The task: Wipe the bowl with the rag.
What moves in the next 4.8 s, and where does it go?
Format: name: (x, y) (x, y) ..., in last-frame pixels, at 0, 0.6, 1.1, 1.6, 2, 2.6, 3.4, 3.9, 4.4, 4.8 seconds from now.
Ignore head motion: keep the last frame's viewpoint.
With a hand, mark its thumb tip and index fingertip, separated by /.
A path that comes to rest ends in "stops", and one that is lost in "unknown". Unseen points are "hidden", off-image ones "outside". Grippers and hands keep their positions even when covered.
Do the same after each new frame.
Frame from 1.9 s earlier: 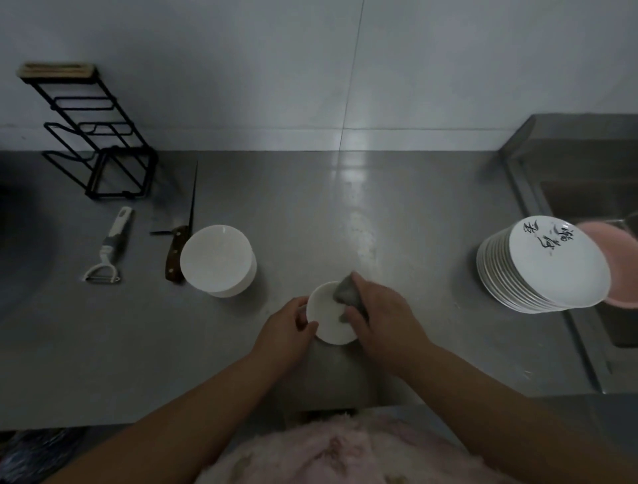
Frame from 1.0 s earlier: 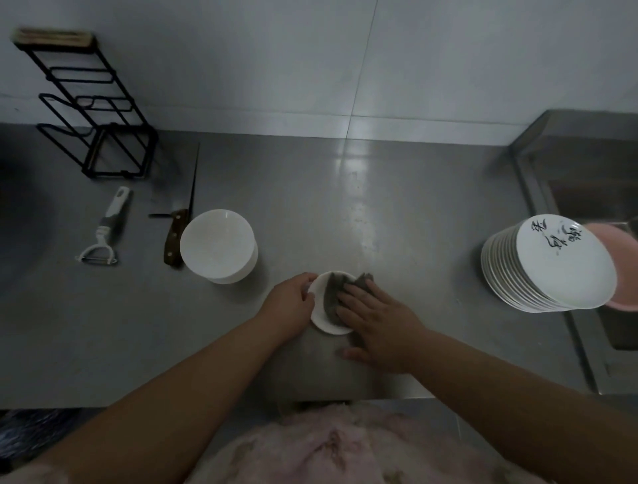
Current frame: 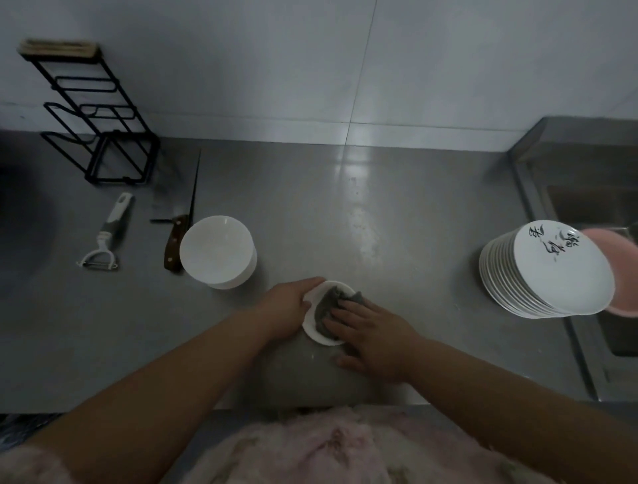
gray rag: (332, 307) (332, 295) (366, 315) (378, 297) (381, 258) (415, 236) (449, 198) (457, 248) (528, 227) (551, 243)
small white bowl: (330, 312) (333, 321) (333, 300) (335, 262) (346, 216) (344, 201) (386, 202) (455, 227) (491, 247) (527, 248)
left hand: (305, 303)/(319, 278) (313, 308)/(325, 288) (309, 306)/(315, 289) (304, 262)/(309, 240) (304, 210)/(307, 218) (300, 202)/(317, 184) (345, 207)/(354, 186) (419, 247)/(448, 232) (456, 269)/(474, 246) (505, 275)/(510, 243)
right hand: (334, 358)/(328, 318) (341, 349)/(329, 309) (351, 307)/(366, 314) (376, 256)/(368, 274) (393, 211)/(387, 239) (431, 206)/(424, 191) (431, 224)/(446, 157) (483, 227)/(463, 187) (542, 221)/(522, 188) (573, 217)/(543, 205)

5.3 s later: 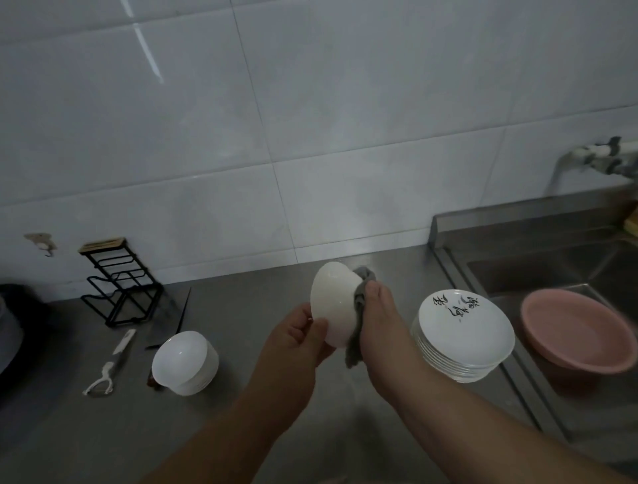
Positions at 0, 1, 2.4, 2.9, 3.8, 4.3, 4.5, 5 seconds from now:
gray rag: (359, 311) (353, 290) (411, 384) (403, 396) (305, 360) (211, 364) (206, 364) (216, 372)
small white bowl: (337, 303) (334, 309) (379, 365) (377, 363) stops
small white bowl: (180, 359) (180, 359) (180, 359) (180, 359) (180, 359) (184, 358) (186, 359) (199, 353)
left hand: (322, 320)/(335, 306) (308, 298)/(322, 295) (352, 354)/(365, 357) (365, 360)/(362, 354) (229, 369)/(229, 359) (152, 370)/(148, 356) (157, 374)/(158, 360) (170, 366)/(162, 346)
right hand: (369, 278)/(352, 281) (354, 286)/(349, 271) (404, 356)/(400, 349) (398, 373)/(405, 370) (291, 361)/(302, 347) (191, 363)/(211, 340) (189, 372)/(205, 345) (204, 358)/(219, 339)

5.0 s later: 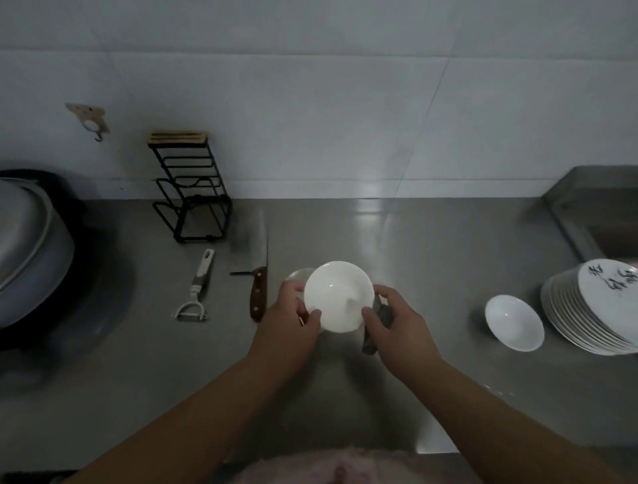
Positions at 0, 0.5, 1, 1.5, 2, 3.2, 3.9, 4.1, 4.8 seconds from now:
gray rag: (377, 324) (444, 375) (422, 354) (403, 341) (409, 343) (409, 359) (411, 354) (409, 351) (466, 380)
small white bowl: (339, 296) (405, 358) (402, 357) (399, 359) (399, 356) (400, 356) (406, 373) (406, 372) (419, 341)
left hand: (318, 310)/(306, 287) (393, 367)/(382, 343) (388, 363)/(381, 343) (383, 361)/(385, 344) (382, 354)/(385, 340) (384, 365)/(383, 345) (386, 359)/(389, 343) (387, 358)/(391, 349) (394, 335)/(401, 321)
right hand: (363, 308)/(371, 286) (431, 373)/(433, 352) (431, 347)/(426, 320) (399, 400)/(402, 356) (409, 402)/(407, 361) (406, 403)/(398, 364) (429, 403)/(409, 362) (416, 400)/(403, 354) (451, 341)/(452, 342)

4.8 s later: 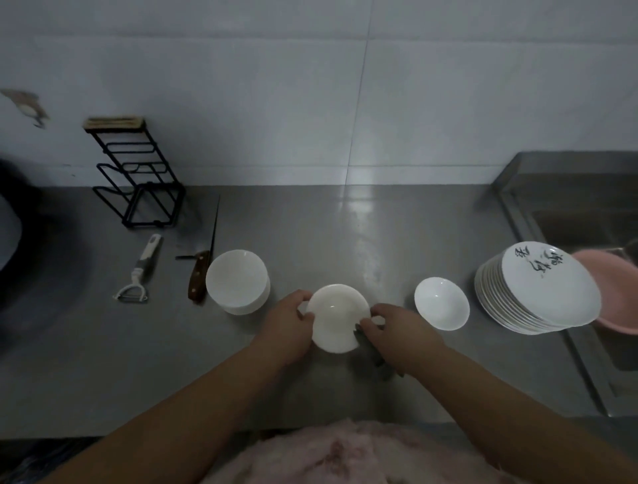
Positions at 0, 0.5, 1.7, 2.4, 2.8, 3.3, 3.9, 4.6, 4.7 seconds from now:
gray rag: (375, 354) (375, 284) (379, 275) (398, 259) (384, 216) (398, 246) (381, 245) (411, 256) (407, 253)
small white bowl: (337, 318) (345, 257) (363, 227) (368, 243) (377, 250) (383, 240) (370, 218) (419, 245) (398, 251)
left hand: (310, 313)/(318, 299) (324, 245)/(318, 240) (331, 243)/(334, 215) (336, 249)/(347, 226) (347, 247)/(366, 227) (369, 224)/(366, 211) (358, 229)/(369, 212) (395, 233)/(411, 242) (382, 226)/(391, 222)
right hand: (363, 317)/(368, 320) (389, 245)/(376, 272) (400, 234)/(369, 229) (420, 228)/(397, 204) (409, 222)/(388, 191) (402, 224)/(394, 198) (391, 241)/(391, 205) (442, 219)/(404, 207) (437, 220)/(407, 204)

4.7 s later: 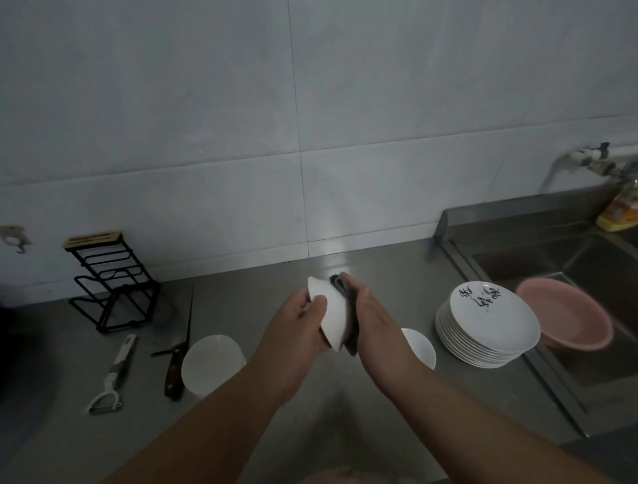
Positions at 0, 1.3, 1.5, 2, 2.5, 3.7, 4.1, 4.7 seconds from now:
gray rag: (348, 311) (440, 378) (448, 393) (453, 375) (440, 382) (353, 351) (268, 365) (246, 371)
small white bowl: (329, 312) (402, 350) (413, 359) (417, 353) (409, 350) stops
left hand: (322, 293)/(331, 288) (373, 342)/(372, 327) (384, 348)/(388, 342) (395, 357)/(396, 340) (390, 355)/(386, 338) (283, 348)/(276, 333) (188, 376)/(181, 362) (190, 373)/(185, 357)
right hand: (363, 281)/(341, 271) (443, 337)/(430, 343) (443, 357)/(436, 349) (441, 362)/(433, 346) (433, 354)/(421, 338) (336, 348)/(342, 334) (247, 367)/(257, 342) (227, 371)/(241, 344)

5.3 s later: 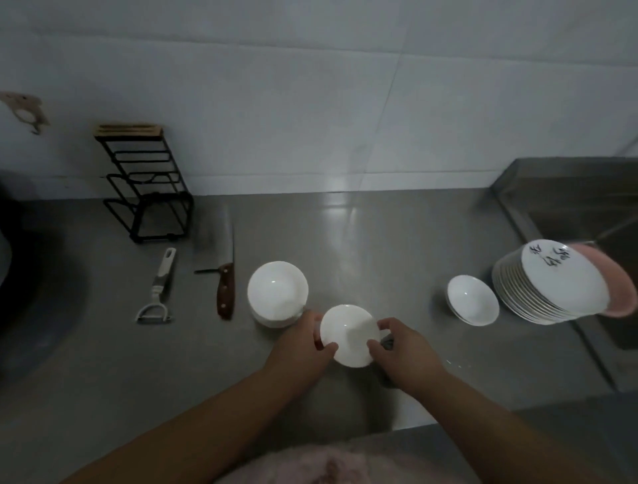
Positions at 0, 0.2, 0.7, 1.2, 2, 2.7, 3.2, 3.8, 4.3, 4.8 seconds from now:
gray rag: (386, 347) (403, 362) (414, 355) (365, 343) (372, 352) (374, 356) (372, 355) (373, 348) (403, 379) (428, 350)
small white bowl: (349, 335) (368, 351) (370, 351) (367, 353) (369, 357) (372, 358) (372, 358) (378, 363) (387, 362) (393, 320)
left hand: (338, 341)/(327, 314) (354, 359)/(347, 334) (355, 361)/(344, 338) (351, 360)/(351, 344) (345, 350)/(350, 348) (356, 350)/(348, 326) (354, 343)/(351, 325) (355, 346)/(359, 342) (359, 350)/(366, 348) (363, 316)/(362, 305)
right hand: (369, 340)/(376, 324) (386, 359)/(393, 342) (402, 348)/(404, 342) (368, 386)/(372, 355) (381, 409)/(368, 366) (380, 402)/(372, 361) (386, 401)/(372, 363) (388, 391)/(367, 346) (396, 357)/(413, 379) (426, 316)/(429, 337)

